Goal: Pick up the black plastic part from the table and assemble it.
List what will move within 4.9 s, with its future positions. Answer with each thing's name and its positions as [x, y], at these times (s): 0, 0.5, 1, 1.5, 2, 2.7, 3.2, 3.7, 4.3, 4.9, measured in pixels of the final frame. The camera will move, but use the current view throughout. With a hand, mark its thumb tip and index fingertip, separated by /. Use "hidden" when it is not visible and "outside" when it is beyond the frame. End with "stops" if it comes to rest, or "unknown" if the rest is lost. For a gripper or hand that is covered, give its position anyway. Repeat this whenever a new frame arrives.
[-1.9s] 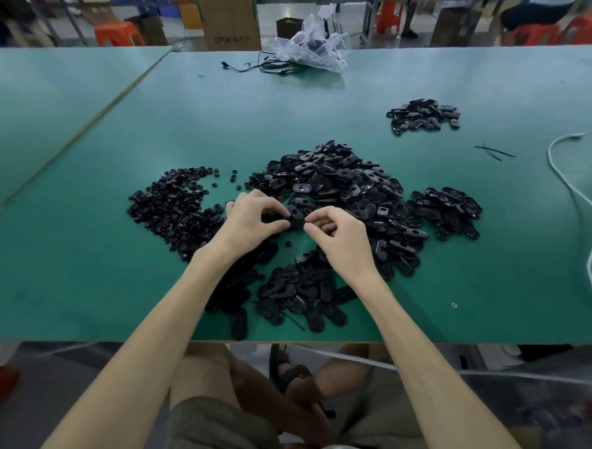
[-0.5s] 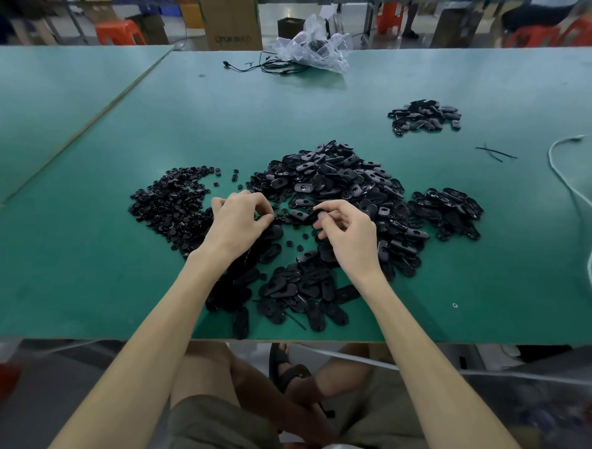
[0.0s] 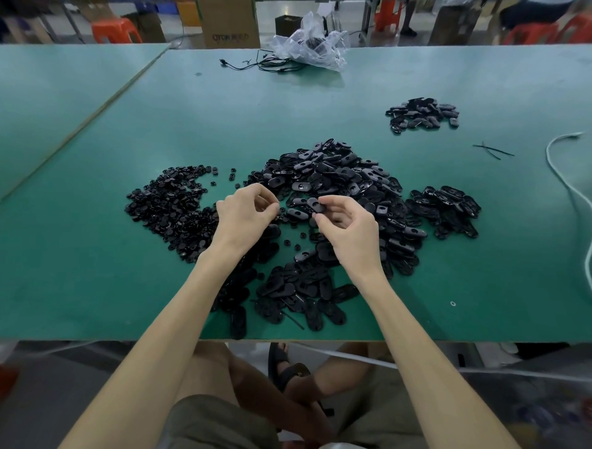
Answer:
left hand: [278, 205]/[277, 205] [299, 203]/[299, 201] [302, 214]/[302, 203] [304, 215]/[299, 206] [306, 214]/[301, 205] [306, 213]/[310, 207] [303, 213]/[305, 206] [305, 217]/[304, 208] [306, 214]/[302, 206] [306, 206]/[302, 205]
right hand: [317, 216]/[319, 202] [319, 216]/[321, 203] [320, 217]/[321, 203] [318, 216]/[321, 204] [318, 217]/[328, 212] [315, 217]/[322, 214] [316, 221]/[318, 189] [322, 216]/[320, 203] [319, 216]/[309, 203] [318, 217]/[317, 207]

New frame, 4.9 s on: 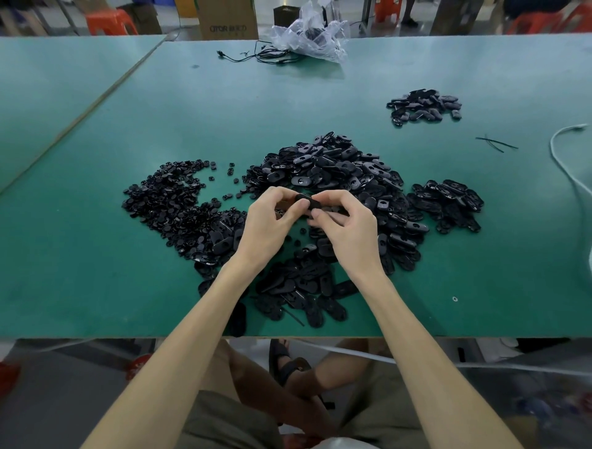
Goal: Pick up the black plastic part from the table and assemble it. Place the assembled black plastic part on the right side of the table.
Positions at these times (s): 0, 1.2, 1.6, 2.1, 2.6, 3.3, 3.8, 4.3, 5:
left hand: [305, 202]/[301, 201] [301, 209]/[317, 197] [306, 214]/[316, 200] [302, 215]/[315, 206] [307, 216]/[316, 203] [380, 174]/[386, 169] [424, 193]/[432, 171] [308, 187]/[330, 179] [277, 224]/[267, 218]
right hand: [317, 213]/[316, 203] [322, 207]/[325, 199] [325, 208]/[322, 203] [320, 212]/[319, 208] [325, 207]/[324, 204] [332, 221]/[329, 222] unknown

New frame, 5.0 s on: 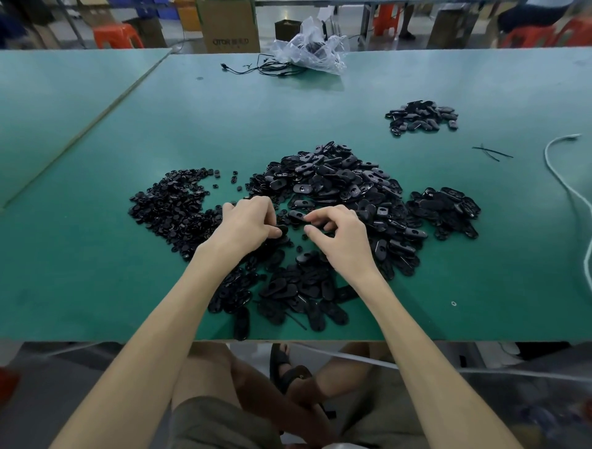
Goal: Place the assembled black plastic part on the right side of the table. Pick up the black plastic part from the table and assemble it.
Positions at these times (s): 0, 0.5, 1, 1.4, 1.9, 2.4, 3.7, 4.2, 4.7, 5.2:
black oval plastic shell: [298, 216] [307, 219] [308, 219] [310, 216] [311, 217] [312, 216] [314, 215] [314, 216] [311, 214] [312, 210]
left hand: [279, 231]/[269, 225] [269, 204]/[275, 200] [265, 218]/[260, 217] [278, 202]/[275, 200] [265, 201]/[264, 200] [301, 200]/[301, 200] [300, 209]/[300, 205] [302, 214]/[306, 203] [300, 213]/[301, 206] [297, 214]/[296, 204]
right hand: [308, 228]/[306, 220] [320, 216]/[314, 217] [319, 217]/[314, 217] [322, 214]/[317, 212] [323, 214]/[319, 212] [325, 213]/[321, 211] [327, 213]/[323, 210] [326, 213]/[323, 211] [324, 214]/[322, 210] [322, 217]/[323, 208]

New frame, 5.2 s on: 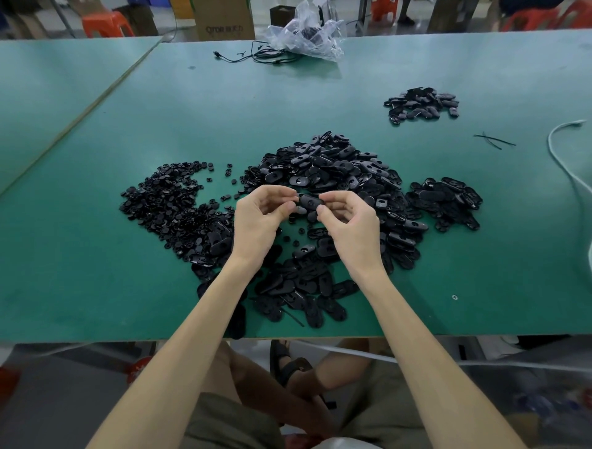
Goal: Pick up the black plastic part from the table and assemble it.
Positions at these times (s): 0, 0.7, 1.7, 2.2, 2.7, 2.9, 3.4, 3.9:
left hand: [294, 207]/[293, 195] [305, 208]/[300, 200] [302, 210]/[300, 204] [301, 210]/[300, 206] [305, 209]/[293, 196] [308, 210]/[302, 201] [308, 208]/[307, 203] [305, 205]/[309, 200]
right hand: [320, 209]/[321, 199] [315, 212]/[318, 203] [311, 215]/[314, 208] [310, 216]/[313, 207] [312, 217]/[313, 207] [314, 215]/[316, 204] [312, 211]/[311, 211] [315, 204]/[316, 201]

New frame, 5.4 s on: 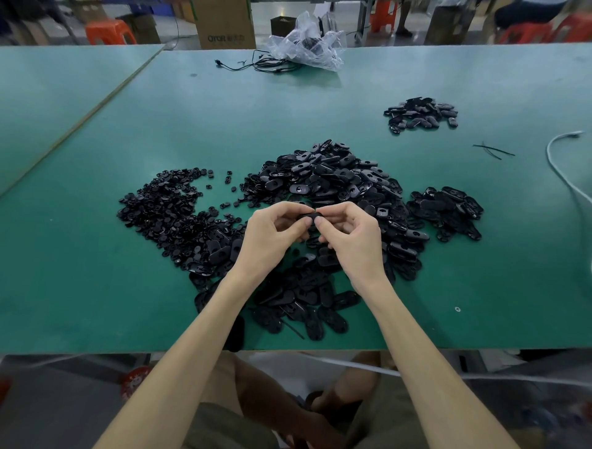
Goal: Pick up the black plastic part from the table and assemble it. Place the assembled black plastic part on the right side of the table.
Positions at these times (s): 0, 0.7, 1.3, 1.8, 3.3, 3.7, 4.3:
black oval plastic shell: [311, 218] [303, 222] [312, 217] [352, 183] hidden hidden hidden
left hand: [307, 221]/[309, 213] [302, 228]/[307, 220] [306, 223]/[310, 215] [343, 184]/[351, 177] [278, 235]/[272, 231] [295, 232]/[294, 231] [245, 216]/[243, 218]
right hand: [318, 221]/[319, 215] [312, 229]/[314, 225] [318, 222]/[319, 218] [326, 219]/[321, 218] [290, 241]/[293, 226] [292, 238]/[294, 229] [306, 226]/[305, 225]

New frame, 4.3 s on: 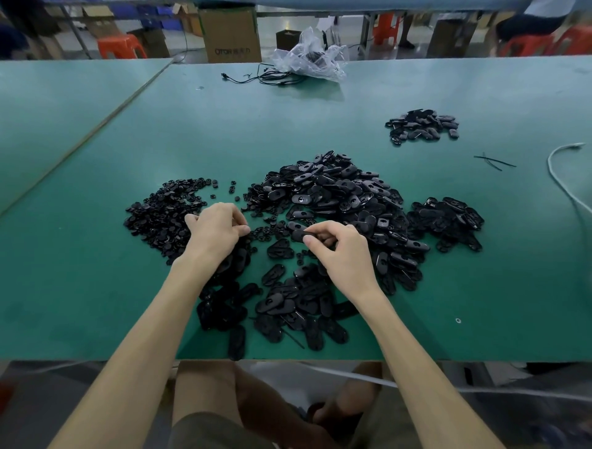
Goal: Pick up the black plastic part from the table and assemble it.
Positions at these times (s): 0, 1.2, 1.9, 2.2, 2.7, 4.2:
black oval plastic shell: [302, 235] [307, 227] [316, 224] [314, 222] [318, 220] [312, 219]
left hand: [247, 226]/[245, 228] [276, 216]/[263, 218] [304, 223]/[306, 216] [299, 221]/[302, 210] [306, 219]/[309, 212] [312, 226]/[309, 215]
right hand: [307, 237]/[305, 235] [317, 231]/[313, 225] [323, 230]/[322, 217] [325, 228]/[321, 217] [326, 229]/[323, 218] [321, 233]/[322, 223]

